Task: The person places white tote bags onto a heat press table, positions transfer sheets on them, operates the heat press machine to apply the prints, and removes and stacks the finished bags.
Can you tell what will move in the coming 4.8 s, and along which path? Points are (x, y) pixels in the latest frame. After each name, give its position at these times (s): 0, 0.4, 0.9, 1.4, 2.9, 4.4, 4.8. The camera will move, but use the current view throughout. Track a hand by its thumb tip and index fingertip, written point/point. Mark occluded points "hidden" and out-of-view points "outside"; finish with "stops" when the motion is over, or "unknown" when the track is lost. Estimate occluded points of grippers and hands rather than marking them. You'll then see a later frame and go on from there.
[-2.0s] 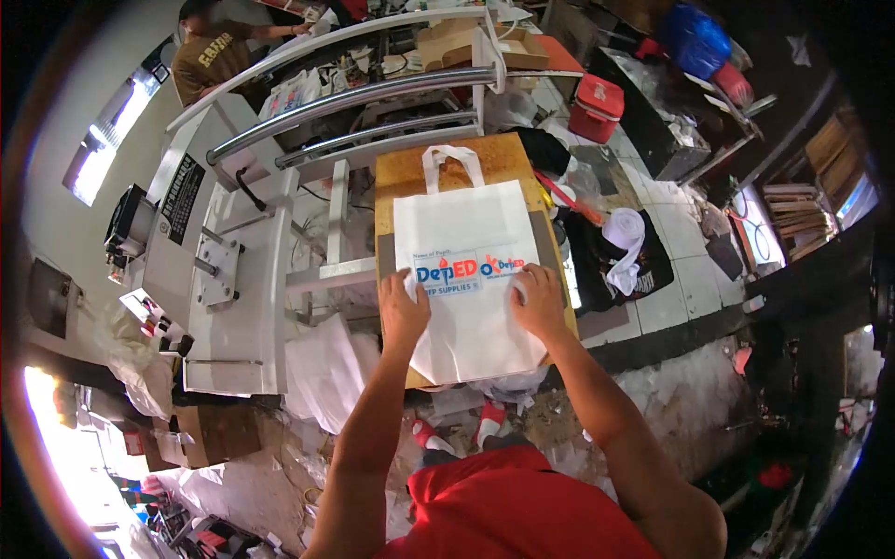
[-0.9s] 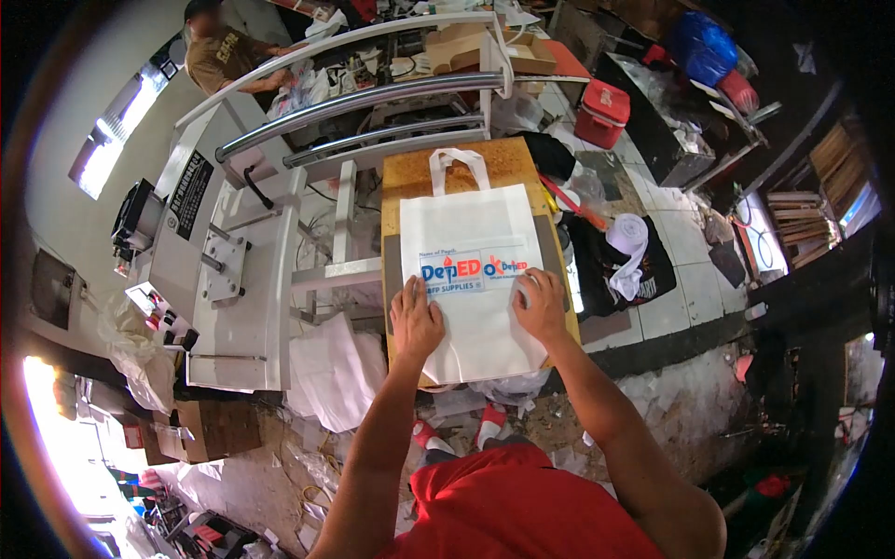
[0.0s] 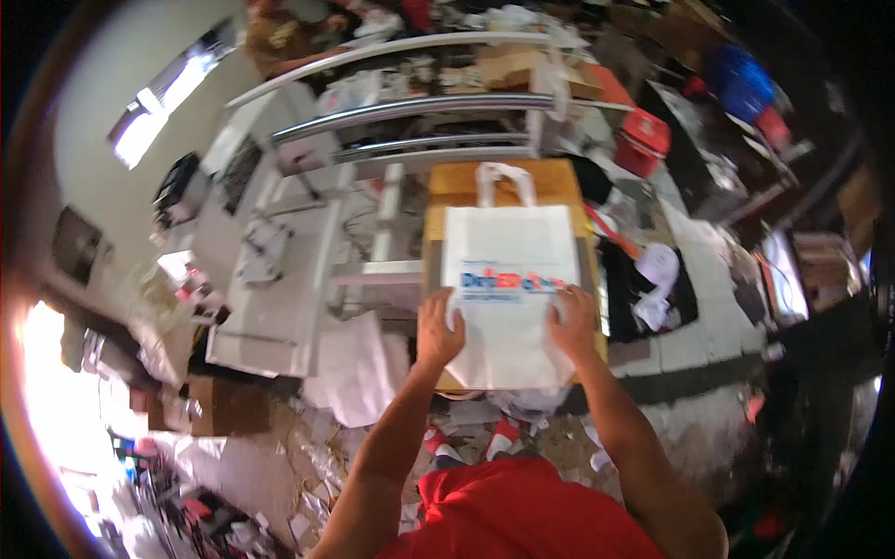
heat press head with control panel: (255, 246) (255, 246) (251, 248) (281, 232) (505, 237) (499, 230) (499, 230)
white tote bag: hidden hidden hidden hidden hidden (335, 392) (317, 495)
left hand: (452, 311)/(447, 289) (223, 329)/(210, 320) (223, 321)/(215, 313) (258, 325)/(251, 319) (367, 436)/(371, 436) (301, 396)/(294, 388) (279, 457)/(277, 444)
right hand: (557, 307)/(561, 289) (553, 306)/(563, 283) (555, 305)/(566, 283) (556, 305)/(571, 282) (478, 324)/(488, 319) (459, 372)/(479, 364) (355, 485)/(379, 466)

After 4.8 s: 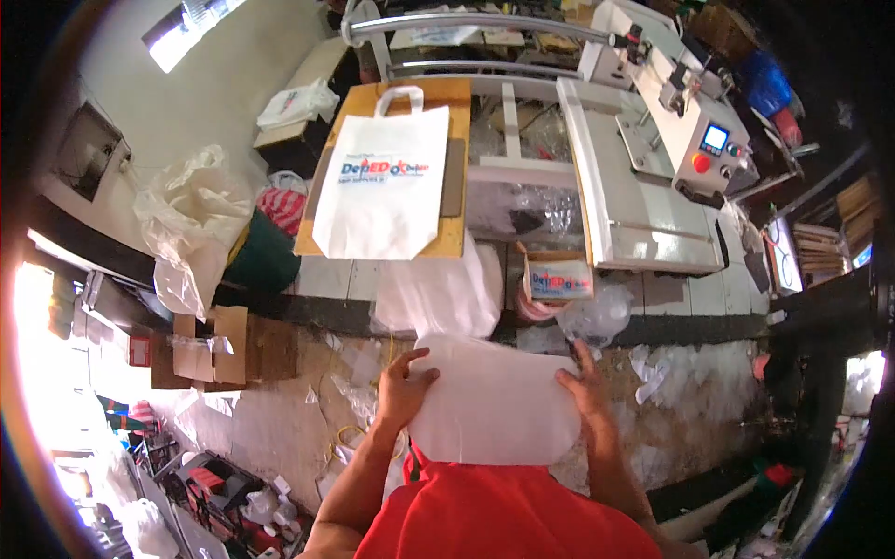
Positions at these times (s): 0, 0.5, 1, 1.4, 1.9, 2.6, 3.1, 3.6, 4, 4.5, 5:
white tote bag: (492, 401) (312, 19) (390, 184) (386, 185) (388, 185) (393, 190) (390, 185) stops
left hand: (430, 363)/(421, 346) (184, 76)/(177, 62) (327, 193)/(331, 174) (324, 196)/(327, 178) (377, 188)/(372, 159) unknown
right hand: (557, 367)/(570, 345) outside (427, 181)/(428, 167) (426, 187)/(426, 174) (394, 152)/(393, 130) (397, 96)/(399, 90) (411, 169)/(412, 151) (429, 184)/(440, 172) (429, 198)/(437, 190) (529, 264)/(532, 262) (551, 271)/(547, 258)

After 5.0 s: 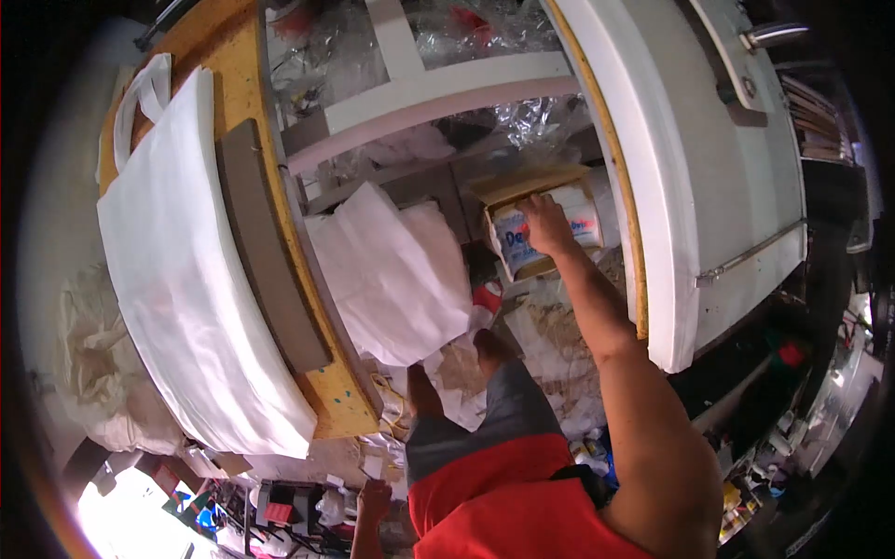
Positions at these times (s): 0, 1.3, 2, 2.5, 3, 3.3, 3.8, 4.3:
DepED logo transfer sheet: (548, 232) (565, 313) (132, 307) (143, 313) stops
left hand: (386, 484)/(382, 481) (458, 462)/(454, 430) (134, 317)/(125, 300) (147, 369)/(127, 350) (147, 370)/(129, 352) (146, 371)/(128, 354) (149, 368)/(132, 354) (136, 368)/(123, 352)
right hand: (531, 222)/(521, 202) (549, 332)/(542, 325) (175, 375)/(140, 347) (204, 348)/(184, 328) (205, 351)/(184, 327) (204, 350)/(185, 326) (206, 347)/(185, 325) (392, 505)/outside

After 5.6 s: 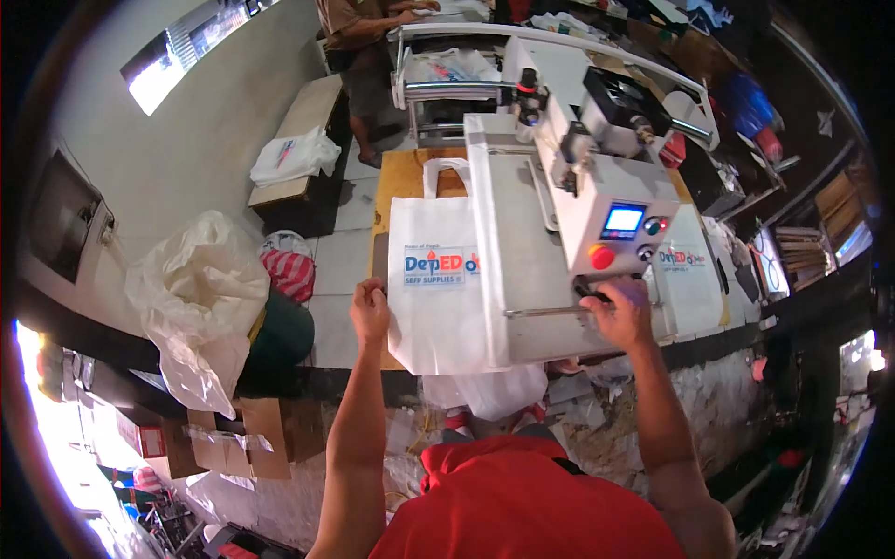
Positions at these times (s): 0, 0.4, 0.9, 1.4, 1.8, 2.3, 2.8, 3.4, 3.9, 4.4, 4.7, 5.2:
heat press head with control panel: (576, 217) (494, 220) (428, 213) stops
white tote bag: (489, 391) (489, 391) (489, 391) (499, 392) (496, 370) (519, 380) (651, 449) (681, 268) (676, 266) (682, 265) (670, 267) (674, 264)
left hand: (376, 290)/(376, 279) (344, 370)/(341, 359) (446, 532)/(443, 531) (543, 551)/(539, 555) outside (553, 557)/(549, 557) (615, 456)/(603, 442) (658, 272)/(653, 258) (665, 287)/(661, 268) (691, 274)/(687, 249) (689, 275)/(677, 249) (690, 276)/(677, 250)
right hand: (586, 296)/(601, 291) (515, 307)/(510, 291) (559, 427)/(552, 424) (529, 354)/(535, 349) (530, 358)/(538, 351) (551, 374)/(549, 367) (704, 396)/(701, 375) (726, 263)/(723, 250) (716, 279)/(716, 268) (715, 265)/(718, 250) (684, 236)/(677, 224) (676, 177)/(679, 170)

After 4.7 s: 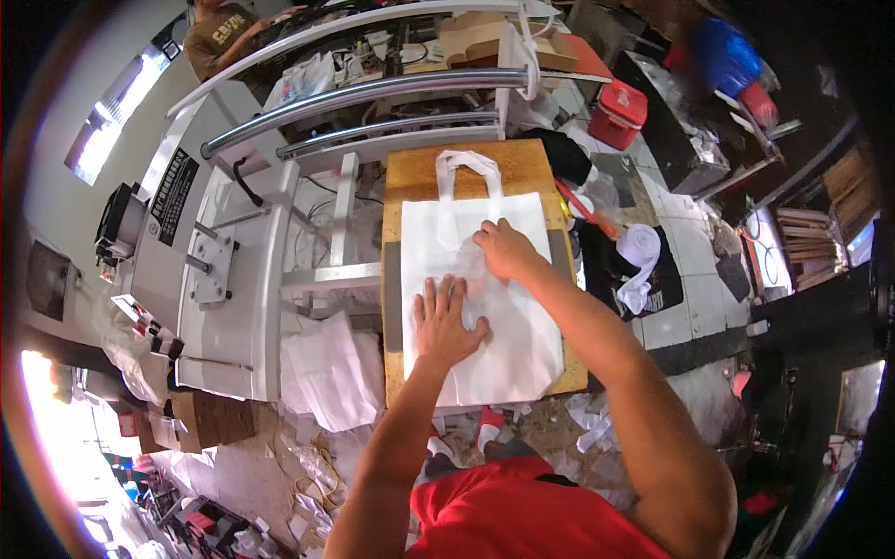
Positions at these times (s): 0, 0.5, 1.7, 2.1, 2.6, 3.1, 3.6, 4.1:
left hand: (479, 317)/(458, 277) (480, 319)/(460, 279) (482, 319)/(462, 276) (481, 320)/(461, 277) (469, 315)/(449, 277) (375, 475)/(368, 470) (391, 545)/(389, 544) (373, 489)/(370, 484)
right hand: (491, 251)/(478, 233) (472, 160)/(478, 147) (479, 228)/(481, 205) (490, 180)/(489, 173) (535, 287)/(534, 268) (465, 409)/(464, 408) (408, 363)/(407, 343) (412, 353)/(412, 349)

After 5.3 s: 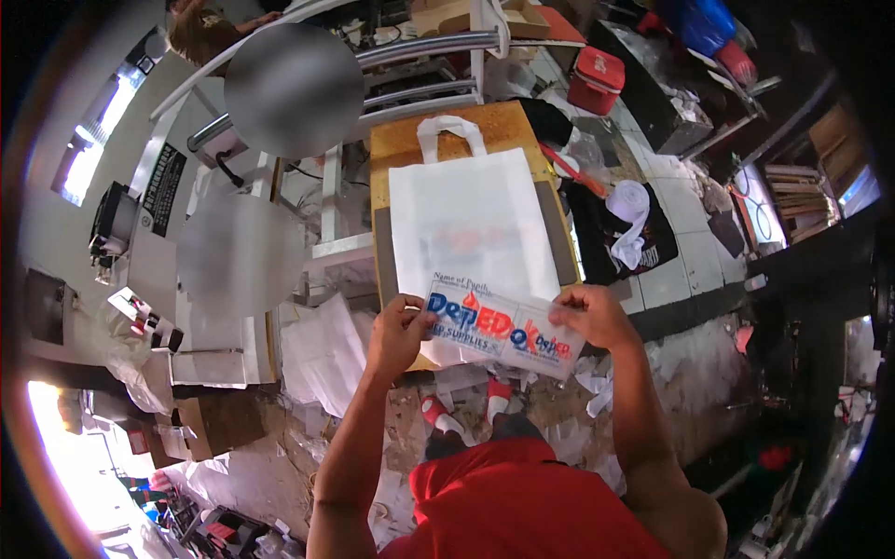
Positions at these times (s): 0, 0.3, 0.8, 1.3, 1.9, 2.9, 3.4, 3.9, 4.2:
DepED logo transfer sheet: (501, 327) (462, 324) (471, 306) (508, 304) (464, 267) (468, 242) stops
DepED logo transfer sheet: hidden hidden (322, 360) (400, 340) hidden hidden hidden hidden hidden
left hand: (428, 313)/(425, 305) (388, 318)/(386, 317) (302, 379)/(302, 375) (362, 351)/(362, 349) (418, 268)/(397, 248) (429, 275)/(417, 253) stops
right hand: (549, 317)/(549, 307) (513, 300)/(515, 294) (520, 286)/(519, 274) (565, 289)/(567, 279) (518, 231)/(523, 214) (513, 261)/(518, 238) stops

